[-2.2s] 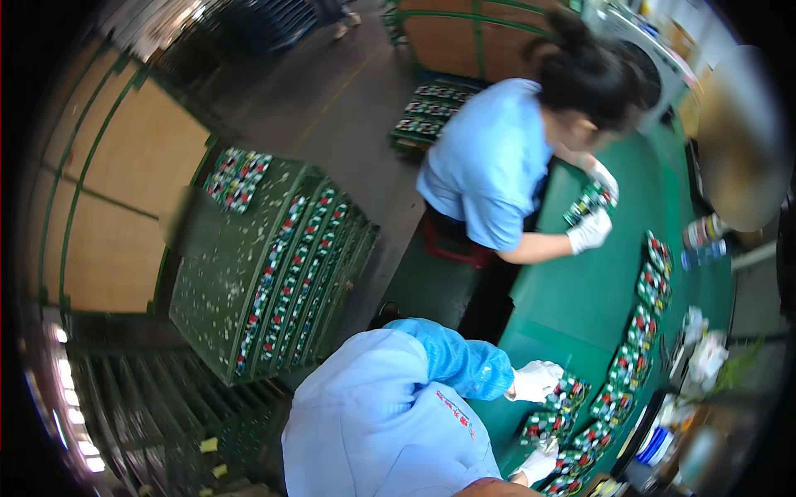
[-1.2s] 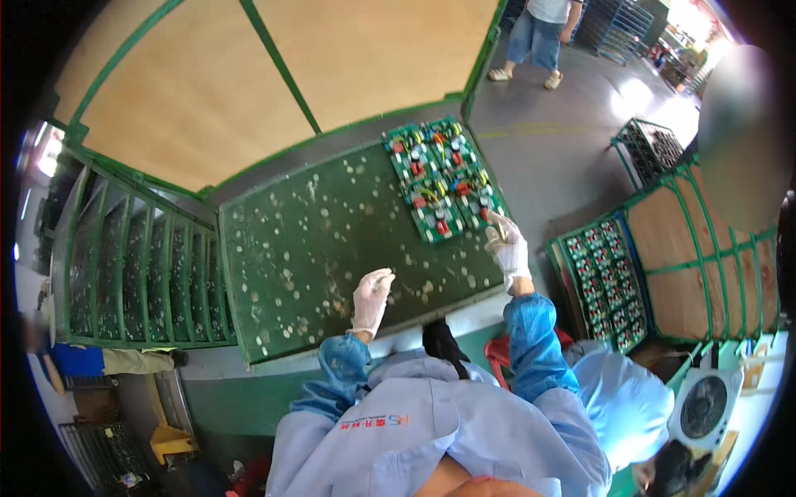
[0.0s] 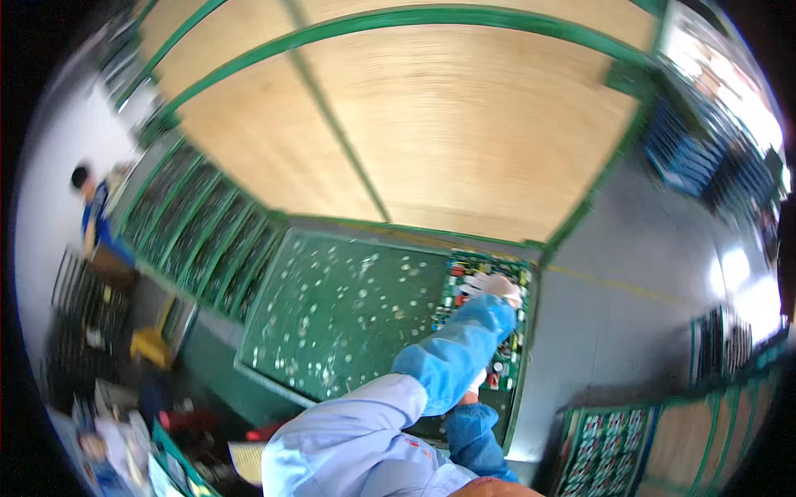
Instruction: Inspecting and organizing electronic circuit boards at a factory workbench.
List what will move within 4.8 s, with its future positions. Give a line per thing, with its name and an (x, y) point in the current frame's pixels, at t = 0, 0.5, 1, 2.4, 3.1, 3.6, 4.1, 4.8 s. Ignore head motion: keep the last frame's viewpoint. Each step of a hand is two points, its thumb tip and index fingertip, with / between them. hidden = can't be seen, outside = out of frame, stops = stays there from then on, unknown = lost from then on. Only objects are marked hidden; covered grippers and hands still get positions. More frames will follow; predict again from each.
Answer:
bunch of green circuit boards: (488, 280) (485, 284) (479, 283) outside outside outside hidden hidden
bunch of green circuit boards: (495, 358) (496, 357) (488, 352) outside hidden outside outside outside
left hand: (504, 286)/(483, 282) (497, 286)/(479, 284) (492, 276)/(475, 279) outside unknown
right hand: (448, 356)/(458, 352) (457, 352)/(475, 345) (456, 350)/(463, 351) outside unknown

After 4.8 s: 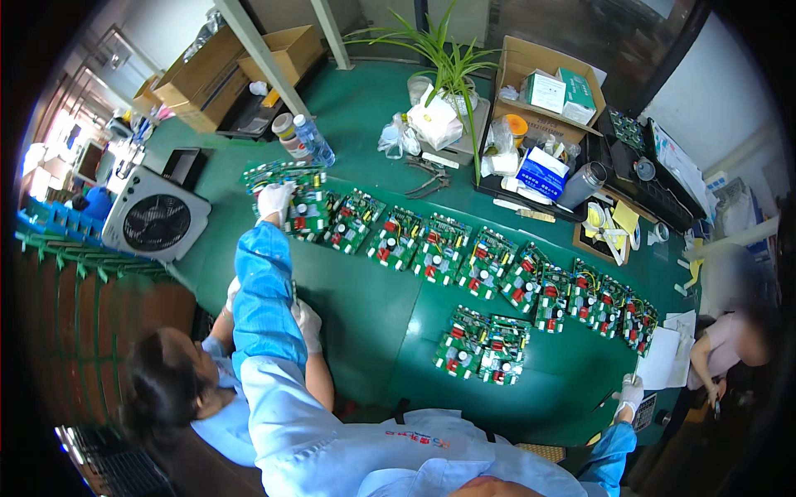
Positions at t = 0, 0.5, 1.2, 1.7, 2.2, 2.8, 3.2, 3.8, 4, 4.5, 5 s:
bunch of green circuit boards: (286, 189) (274, 195) (289, 212) stops
red stool with woven cushion: (541, 455) (541, 455) (541, 455) (541, 455) (523, 464) (511, 468) (495, 450) (514, 474) (511, 467) (461, 469) (464, 475)
left hand: (292, 184)/(290, 191) (265, 194)/(262, 199) (425, 212)/(426, 189) (515, 439)/(528, 435) (504, 434)/(522, 431) (498, 435)/(517, 433) (491, 428)/(507, 422) (503, 443)/(518, 438) (498, 439)/(512, 432) (500, 439)/(513, 432) (513, 440)/(528, 431)
right hand: (628, 377)/(629, 375) (567, 388)/(571, 393) (542, 446)/(540, 450) (533, 470)/(541, 466) (534, 460)/(532, 461) (535, 461)/(534, 463) (513, 449)/(512, 449) (540, 473)/(540, 470) (532, 464)/(529, 461) (475, 484)/(470, 486) (466, 471)/(469, 473)

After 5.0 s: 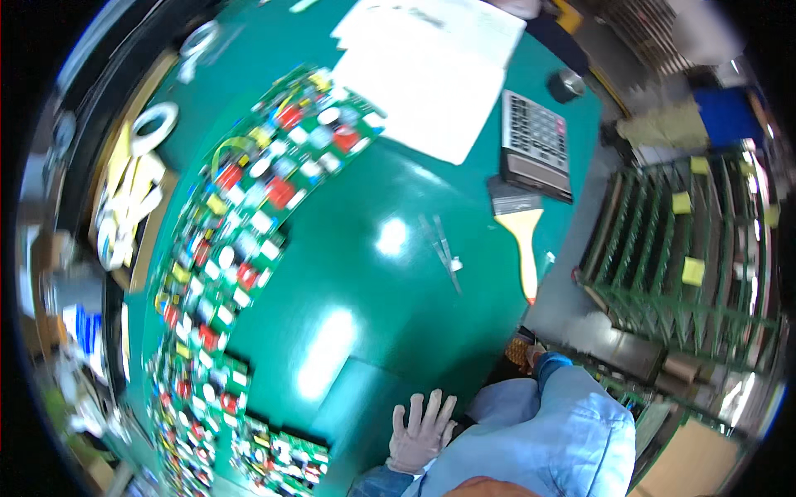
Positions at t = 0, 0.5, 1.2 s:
red stool with woven cushion: (517, 355) (509, 375) (482, 428)
left hand: (449, 421)/(445, 397) (441, 419)/(427, 401) (405, 433)/(394, 432)
right hand: (516, 340)/(521, 334) (539, 286)/(539, 280) (495, 256)/(488, 256)

